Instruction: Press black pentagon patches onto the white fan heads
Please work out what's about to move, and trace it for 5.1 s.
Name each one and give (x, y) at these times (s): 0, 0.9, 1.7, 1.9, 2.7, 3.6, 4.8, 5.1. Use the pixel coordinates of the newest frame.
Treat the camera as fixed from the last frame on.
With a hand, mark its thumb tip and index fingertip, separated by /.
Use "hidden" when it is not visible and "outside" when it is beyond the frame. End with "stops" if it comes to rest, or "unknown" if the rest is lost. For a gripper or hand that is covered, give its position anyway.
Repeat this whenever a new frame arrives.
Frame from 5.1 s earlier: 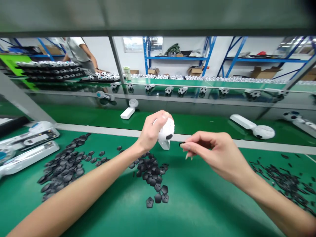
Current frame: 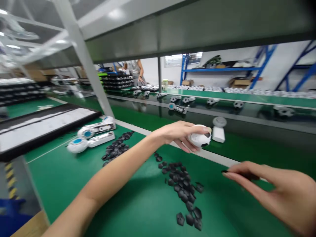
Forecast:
white soccer-ball handheld fan: (199, 137) (233, 131) (211, 120) (213, 120) (222, 123) (256, 147) (210, 115) (207, 115)
black pentagon patch: hidden hidden (204, 186) (202, 187) (242, 154) hidden hidden hidden
left hand: (214, 132)/(206, 137) (253, 166)/(241, 150) (225, 133)/(218, 127) (229, 136)/(222, 126) (227, 132)/(218, 111) (269, 171)/(232, 158) (227, 126)/(215, 129) (221, 132)/(211, 128)

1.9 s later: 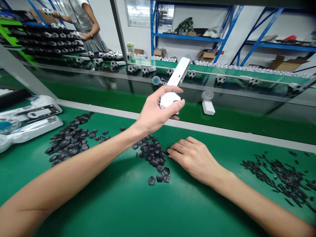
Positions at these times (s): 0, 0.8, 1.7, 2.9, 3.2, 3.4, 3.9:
white soccer-ball handheld fan: (174, 88) (182, 90) (211, 108) (171, 81) (169, 82) (180, 72) (184, 125)
black pentagon patch: (167, 153) (196, 117) hidden hidden hidden hidden hidden
black pentagon patch: (166, 171) (166, 171) (166, 171) (166, 171) (167, 173) (170, 165) (295, 119)
left hand: (187, 103)/(182, 94) (185, 97)/(180, 78) (214, 127)/(189, 122) (186, 92)/(177, 99) (182, 100)/(174, 98) (185, 107)/(174, 94) (175, 114)/(175, 105)
right hand: (173, 151)/(172, 155) (196, 117)/(194, 120) (191, 131)/(199, 135) (170, 168)/(171, 167) (165, 173)/(168, 174) (175, 168)/(172, 172) (255, 131)/(237, 134)

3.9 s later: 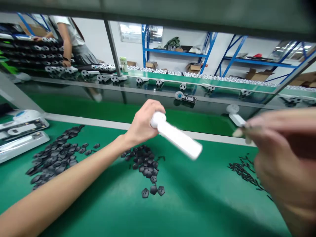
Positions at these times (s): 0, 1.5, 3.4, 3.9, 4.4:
white soccer-ball handheld fan: (174, 134) (185, 179) (190, 103) stops
white fan with blue center and open handle: (22, 147) (22, 147) hidden hidden (146, 126)
white fan with blue center and open handle: (21, 130) (21, 130) hidden hidden (156, 112)
black pentagon patch: (244, 128) (181, 144) hidden hidden hidden
left hand: (166, 124)/(165, 116) (175, 143)/(186, 137) unknown
right hand: (224, 137)/(212, 141) (173, 142)/(183, 142) (165, 146)/(168, 149) (165, 145)/(168, 148) (140, 216)/(149, 208)

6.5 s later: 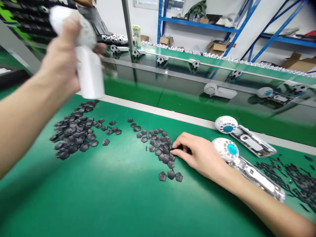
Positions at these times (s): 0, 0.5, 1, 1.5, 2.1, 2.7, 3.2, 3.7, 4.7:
white fan with blue center and open handle: (83, 49) (189, 89) (182, 100) (192, 104) (204, 110) (200, 113) (196, 111) (198, 111) (197, 126)
black pentagon patch: (171, 149) (190, 128) (212, 113) (223, 113) (220, 112) (211, 115) hidden hidden hidden
black pentagon patch: (179, 177) (179, 177) (179, 177) (179, 177) (179, 177) (179, 177) (179, 177) (179, 176) (216, 125)
left hand: (87, 16)/(104, 35) (192, 57)/(185, 73) (196, 83)/(177, 82) (216, 105)/(190, 85) (233, 94)/(200, 91) (226, 120)/(209, 99) (217, 107)/(205, 97) (226, 109)/(207, 97) (210, 94)/(198, 97)
right hand: (173, 151)/(174, 150) (190, 129)/(189, 130) (208, 117)/(208, 113) (224, 113)/(219, 115) (219, 109)/(220, 117) (217, 116)/(215, 120) (212, 125)/(211, 137) (184, 179)/(187, 181) (209, 130)/(211, 135)

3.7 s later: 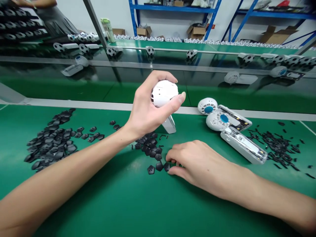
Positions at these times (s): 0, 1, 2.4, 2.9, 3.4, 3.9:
white fan with blue center and open handle: (165, 102) (166, 118) (187, 150) (154, 86) (157, 91) (155, 93)
black pentagon patch: (167, 167) (182, 114) (184, 125) hidden hidden hidden
left hand: (191, 95)/(175, 86) (175, 83)/(168, 87) (196, 97)/(187, 109) (178, 74)/(165, 75) (178, 81)/(167, 82) (163, 68)/(166, 78)
right hand: (173, 169)/(175, 170) (179, 119)/(181, 123) (174, 124)/(189, 124) (159, 166)/(158, 164) (157, 169)/(159, 167) (174, 172)/(165, 177)

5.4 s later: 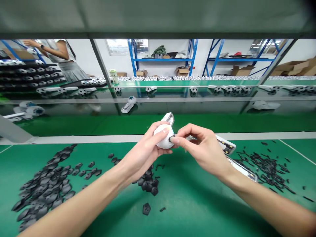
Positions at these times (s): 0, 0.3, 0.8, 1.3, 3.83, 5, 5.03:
white fan with blue center and open handle: (165, 132) (167, 134) (166, 135) (156, 131) (155, 127) (161, 119) (160, 119)
black pentagon patch: (146, 209) (146, 209) (146, 209) (146, 209) (168, 151) (170, 144) (169, 144)
left hand: (170, 125)/(171, 126) (171, 126)/(173, 127) (183, 137)/(171, 127) (172, 130)/(163, 125) (162, 132)/(164, 132) (165, 136)/(171, 134) (165, 136)/(171, 134)
right hand: (170, 138)/(176, 144) (174, 139)/(177, 146) (175, 142)/(175, 148) (171, 153)/(167, 160) (167, 150)/(168, 150) (166, 143)/(173, 148) (166, 142)/(173, 149)

